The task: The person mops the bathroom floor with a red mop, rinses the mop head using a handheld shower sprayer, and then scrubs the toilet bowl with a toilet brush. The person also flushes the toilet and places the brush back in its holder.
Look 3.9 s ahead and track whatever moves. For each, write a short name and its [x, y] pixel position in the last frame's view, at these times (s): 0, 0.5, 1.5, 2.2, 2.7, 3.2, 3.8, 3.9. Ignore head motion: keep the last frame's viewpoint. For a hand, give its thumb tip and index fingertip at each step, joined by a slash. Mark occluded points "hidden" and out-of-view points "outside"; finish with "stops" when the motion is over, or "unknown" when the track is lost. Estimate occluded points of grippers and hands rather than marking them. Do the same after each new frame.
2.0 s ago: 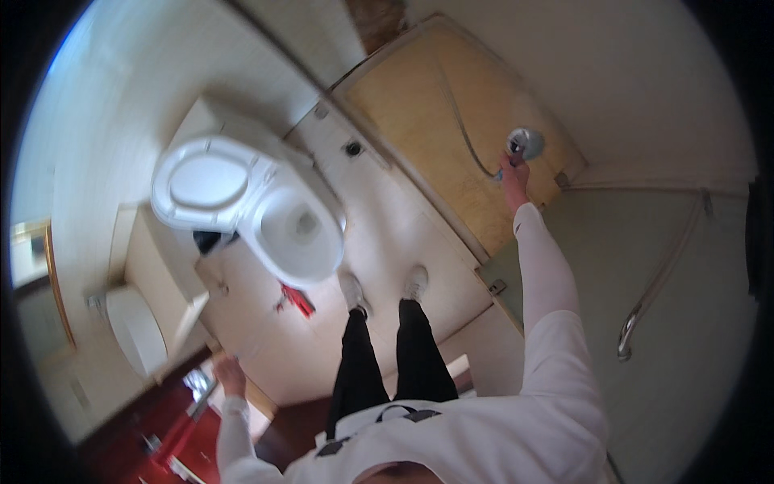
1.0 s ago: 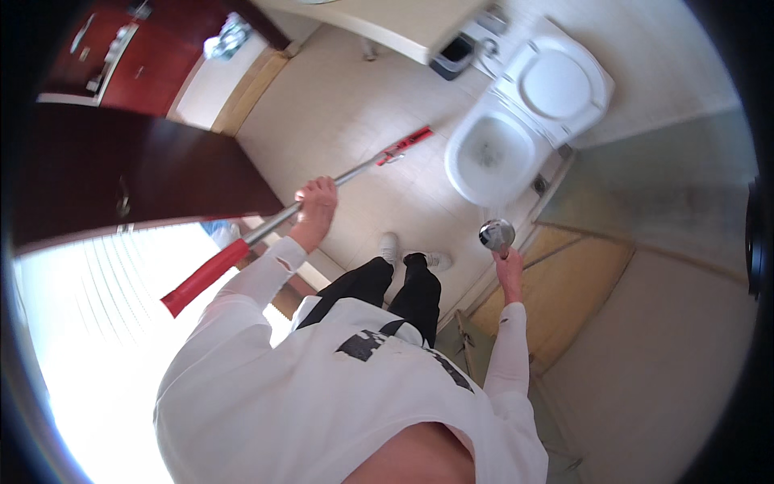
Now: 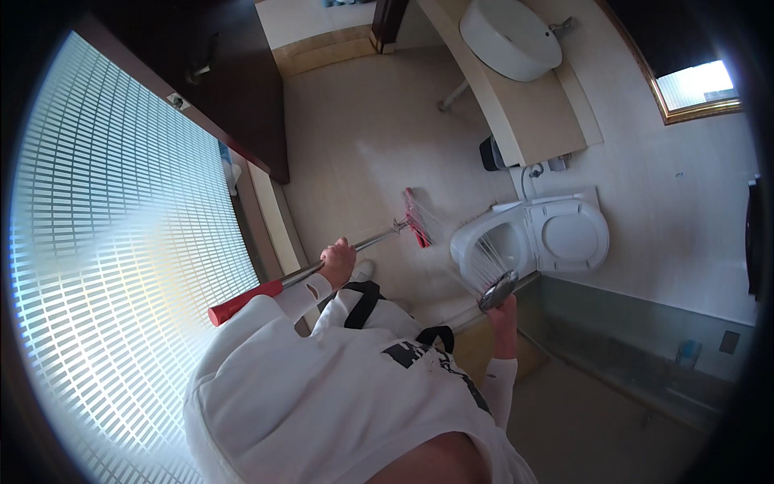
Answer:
red sponge mop with metal handle: [324, 264] [321, 268] [262, 237] [379, 277] stops
chrome handheld shower head: [498, 292] [473, 277] [521, 358] [572, 364] [566, 395] [545, 383] outside outside
left hand: [343, 264]/[345, 250] [342, 267]/[344, 254] [226, 243]/[232, 236] [363, 290]/[368, 281] [422, 273]/[421, 268] [403, 259]/[403, 258] [465, 279]/[460, 280] [477, 291]/[470, 289]
right hand: [480, 301]/[482, 293] [460, 291]/[463, 297] [504, 362]/[500, 369] [551, 355]/[546, 359] [552, 380]/[544, 383] [527, 374]/[524, 376] [467, 466]/[467, 464] [468, 468]/[470, 466]

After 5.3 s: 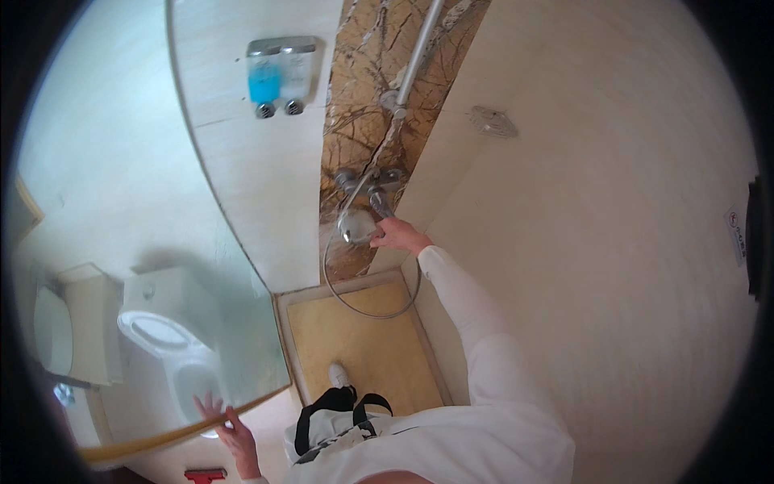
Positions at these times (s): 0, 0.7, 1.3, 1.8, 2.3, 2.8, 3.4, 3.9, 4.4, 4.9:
red sponge mop with metal handle: [206, 477] [206, 477] [206, 477] [206, 477] [206, 477] [206, 477] [206, 477] [206, 477] outside [212, 451]
chrome handheld shower head: [360, 227] [430, 149] [503, 117] [488, 139] [479, 116] hidden hidden hidden hidden hidden
left hand: [226, 408]/[196, 396] [226, 416]/[210, 404] [233, 423]/[199, 423] [328, 455]/[299, 458] [357, 477]/outside outside outside unknown
right hand: [376, 243]/[383, 235] [429, 169]/[438, 167] [481, 140]/[486, 147] [466, 169]/[471, 171] [439, 316]/[435, 311] [260, 415]/[264, 414] [161, 464]/[164, 461] outside outside outside

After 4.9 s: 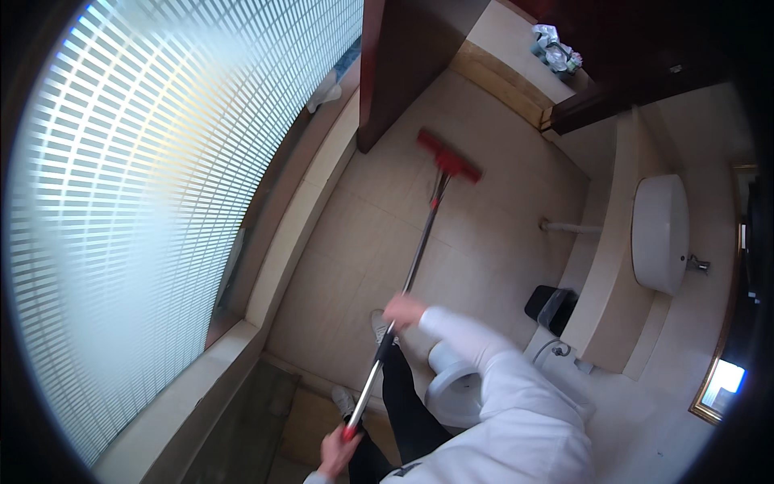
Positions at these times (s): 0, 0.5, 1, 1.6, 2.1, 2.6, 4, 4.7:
red sponge mop with metal handle: [406, 288] [436, 208] [342, 387] [389, 333] [490, 220] [372, 385] [406, 326] [468, 239]
left hand: [363, 436]/[350, 434] [409, 313]/[406, 293] outside [349, 464]/[340, 464] [466, 320]/[459, 308] outside [276, 433]/[265, 427] [345, 327]/[331, 323]
right hand: [400, 322]/[398, 319] [438, 206]/[435, 200] [337, 438]/[337, 436] [369, 395]/[370, 393] [493, 219]/[489, 213] [357, 424]/[357, 423] [356, 360]/[359, 359] [422, 281]/[424, 274]

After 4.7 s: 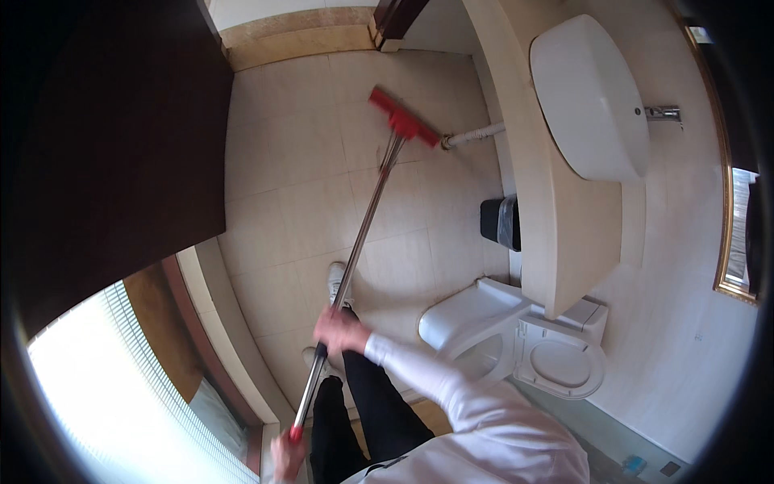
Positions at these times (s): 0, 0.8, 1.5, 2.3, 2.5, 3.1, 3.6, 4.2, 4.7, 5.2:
red sponge mop with metal handle: [346, 281] [351, 254] [377, 288] [335, 358] [380, 351] [301, 373] [336, 400] [230, 137] [290, 193] [430, 399]
left hand: [303, 434]/[295, 435] [301, 444]/[285, 432] [282, 413]/[271, 401] [208, 458]/[198, 456] [273, 446]/[262, 438] [103, 429]/[99, 434] [260, 388]/[278, 389] unknown
right hand: [336, 345]/[334, 336] [338, 297]/[338, 293] [356, 315]/[360, 311] [300, 390]/[298, 382] [357, 365]/[361, 362] [257, 378]/[264, 373] [328, 383]/[334, 385] [184, 112]/[192, 117] [257, 166]/[260, 166] [384, 354]/[387, 352]

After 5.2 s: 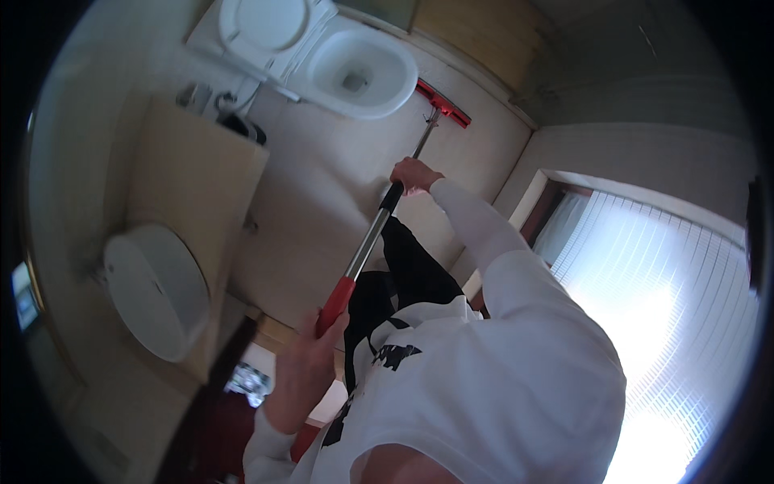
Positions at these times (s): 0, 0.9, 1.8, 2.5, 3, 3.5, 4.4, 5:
red sponge mop with metal handle: [399, 186] [438, 182] outside [521, 14] outside outside outside outside
left hand: [325, 345]/[338, 323] [452, 151]/[449, 133] outside outside outside outside outside outside
right hand: [405, 192]/[403, 189] [423, 197]/[423, 200] outside [492, 45]/[492, 44] [462, 34]/[460, 36] outside [404, 5]/[407, 5] [429, 21]/[434, 22]

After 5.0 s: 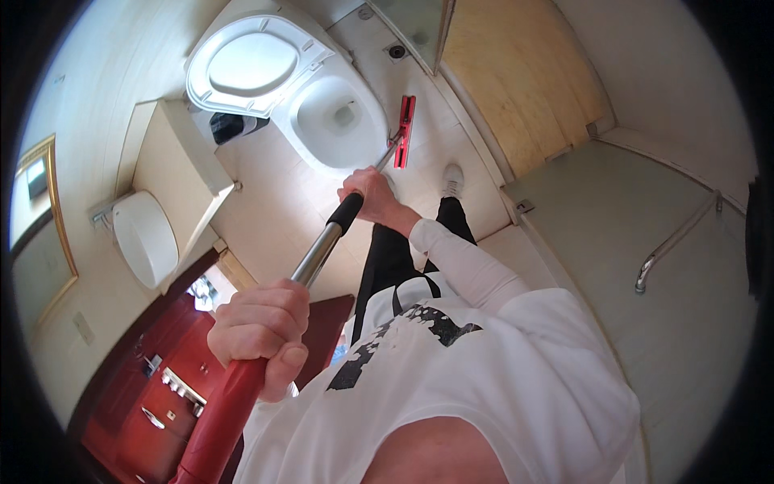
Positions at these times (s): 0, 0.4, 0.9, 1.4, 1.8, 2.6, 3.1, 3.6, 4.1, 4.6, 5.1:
red sponge mop with metal handle: [346, 213] [351, 273] [399, 235] [415, 91] [389, 178] [424, 222] [418, 199] [415, 168] [400, 133] [432, 159] [444, 198]
left hand: [310, 347]/[280, 354] [343, 328]/[335, 348] [454, 228]/[438, 253] [465, 94]/[434, 111] [371, 323]/[366, 281] [435, 382]/[429, 372] [442, 361]/[435, 359] [447, 323]/[439, 319] [451, 268]/[440, 267] [469, 311]/[465, 310] [469, 357]/[465, 356]
right hand: [342, 199]/[350, 199] [351, 260]/[358, 257] [388, 216]/[392, 212] [401, 98]/[403, 100] [385, 165]/[381, 157] [415, 226]/[422, 235] [407, 198]/[415, 208] [405, 170]/[412, 176] [389, 122]/[394, 126] [426, 158]/[431, 166] [441, 209]/[445, 214]

